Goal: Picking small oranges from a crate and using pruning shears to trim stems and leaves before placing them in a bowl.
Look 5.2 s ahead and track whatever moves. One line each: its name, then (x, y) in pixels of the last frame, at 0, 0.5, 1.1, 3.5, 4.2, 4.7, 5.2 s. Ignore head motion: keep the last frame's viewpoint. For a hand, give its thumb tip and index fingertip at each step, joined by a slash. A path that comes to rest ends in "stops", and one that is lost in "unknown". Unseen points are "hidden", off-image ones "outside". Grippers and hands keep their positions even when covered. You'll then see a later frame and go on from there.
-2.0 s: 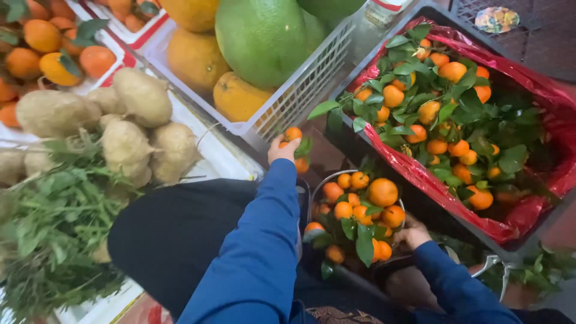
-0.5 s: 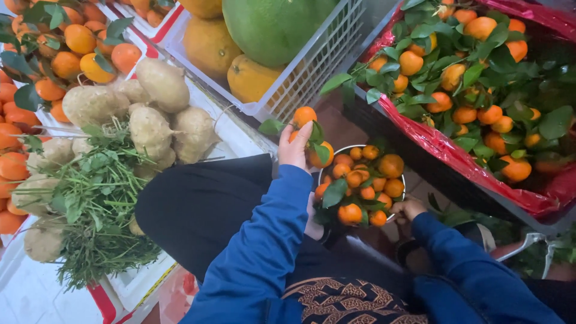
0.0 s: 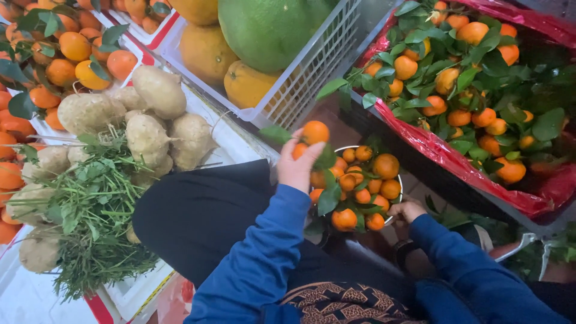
round steel bowl: (360, 187) (361, 187) (363, 185) outside outside outside outside
small leafy bunch of oranges: (310, 144) (377, 176) (368, 180) hidden hidden hidden hidden
left hand: (325, 144)/(304, 130) (382, 193)/(379, 172) (368, 174)/(361, 161) (181, 173)/(182, 146) (156, 253)/(162, 224) (151, 288)/(155, 257) (38, 309)/(37, 255)
right hand: (389, 213)/(391, 197) (392, 215)/(393, 198) (393, 208)/(396, 194) outside outside outside outside

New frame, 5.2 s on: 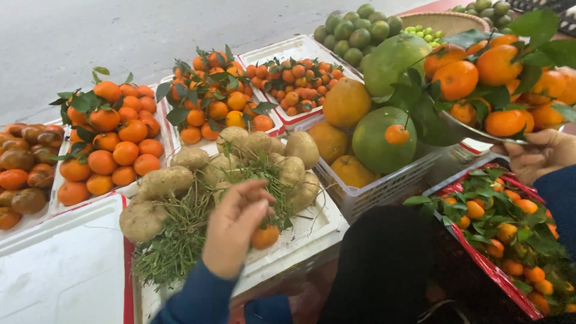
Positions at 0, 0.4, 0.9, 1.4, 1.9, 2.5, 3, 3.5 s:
round steel bowl: (500, 93) (463, 34) (385, 17) (337, 29) (325, 59) (317, 67) (297, 65) (299, 53)
left hand: (261, 209)/(265, 182) (251, 101)/(251, 89) (264, 106)/(257, 103) (253, 130)/(239, 123) (271, 154)/(258, 139) (275, 159)/(262, 143) stops
right hand: (532, 136)/(499, 139) (494, 68)/(467, 74) (410, 25)/(404, 23) (365, 35)/(359, 32) (351, 65)/(346, 65) (339, 69)/(334, 56) (319, 64)/(314, 56) (320, 52)/(313, 39)

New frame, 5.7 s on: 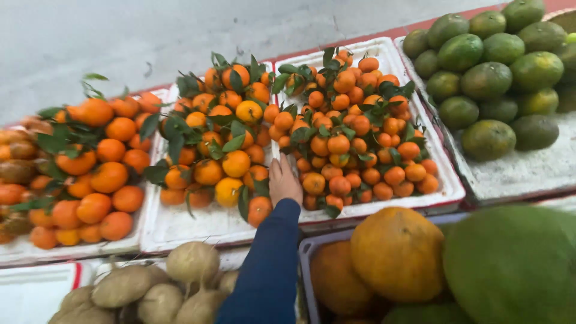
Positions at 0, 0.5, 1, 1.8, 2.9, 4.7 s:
left hand: (293, 178)/(281, 155) (309, 143)/(307, 131) outside (564, 318)/(553, 274) outside outside

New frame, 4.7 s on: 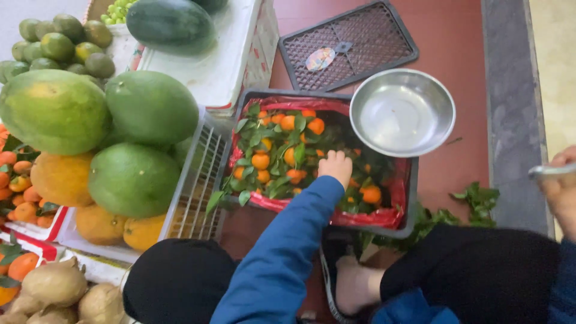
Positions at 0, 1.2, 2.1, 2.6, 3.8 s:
round steel bowl: (402, 112) (402, 112) (372, 125) (387, 103) (416, 84)
metal pruning shears: (553, 170) outside (532, 116) (524, 112) (509, 128)
small orange with one leaf: hidden (410, 96) (348, 132) (352, 109) (391, 73)
small leafless orange: hidden (410, 99) (355, 143) (359, 120) (382, 88)
left hand: (345, 166)/(344, 165) (403, 98)/(398, 67) (349, 159)/(348, 160) (360, 142)/(353, 136) (310, 114)/(307, 105)
right hand: (544, 169)/(558, 161) outside/(574, 130) (514, 142)/(500, 135) (511, 136)/(492, 132) (515, 144)/(494, 145)

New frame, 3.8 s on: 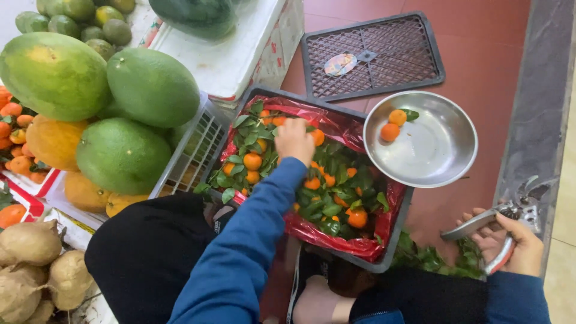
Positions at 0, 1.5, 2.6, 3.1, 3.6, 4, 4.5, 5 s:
metal pruning shears: (506, 219) (355, 260) (338, 273) (352, 282) (390, 296) (384, 279) stops
leafy sprig with two larger oranges: hidden (297, 193) (325, 216) (336, 211) (340, 201) (352, 206) (355, 207) (357, 214)
left hand: (306, 135)/(305, 124) (280, 199)/(281, 203) (316, 187)/(343, 203) (330, 200)/(335, 185) (339, 195)/(339, 166) (350, 200)/(351, 170) (353, 202)/(353, 172) (347, 191)/(353, 168)
right hand: (506, 220)/(485, 213) (348, 285)/(334, 248) (338, 308)/(330, 257) (354, 319)/(342, 269) outside/(382, 282) (377, 315)/(382, 263) (376, 314)/(380, 263) (380, 317)/(384, 267)

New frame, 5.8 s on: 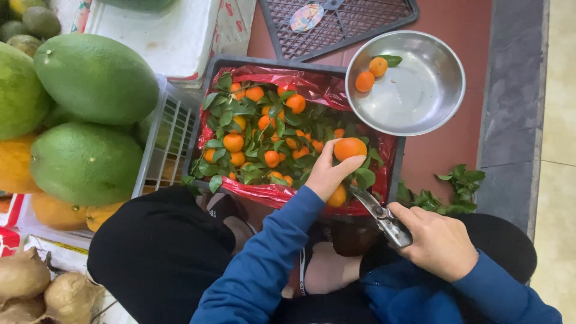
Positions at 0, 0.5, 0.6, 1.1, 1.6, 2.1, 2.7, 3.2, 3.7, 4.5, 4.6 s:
metal pruning shears: (387, 221) (400, 228) (402, 215) (401, 205) (405, 205) (410, 207) (463, 212) (496, 206) (510, 198) (496, 186) (501, 185)
leafy sprig with two larger oranges: (347, 171) (346, 170) (347, 172) (351, 174) (366, 174) (369, 175) (401, 169) (438, 194) (404, 183) (396, 173) (386, 164)
left hand: (358, 161)/(349, 142) (346, 149)/(352, 143) (347, 152)/(352, 145) (362, 168)/(349, 143) (381, 179)/(362, 145) (386, 181)/(364, 147) (417, 156)/(403, 137) (452, 159)/(444, 163) (392, 142)/(416, 154) (387, 137)/(415, 141) (389, 156)/(381, 124)
right hand: (397, 240)/(392, 207) (404, 265)/(397, 212) (402, 251)/(401, 200) (414, 236)/(410, 195) (422, 234)/(414, 192) (427, 235)/(418, 201) (484, 243)/(479, 206) (460, 211)/(486, 184) (485, 210)/(500, 178) (503, 197)/(482, 174) (501, 193)/(491, 173)

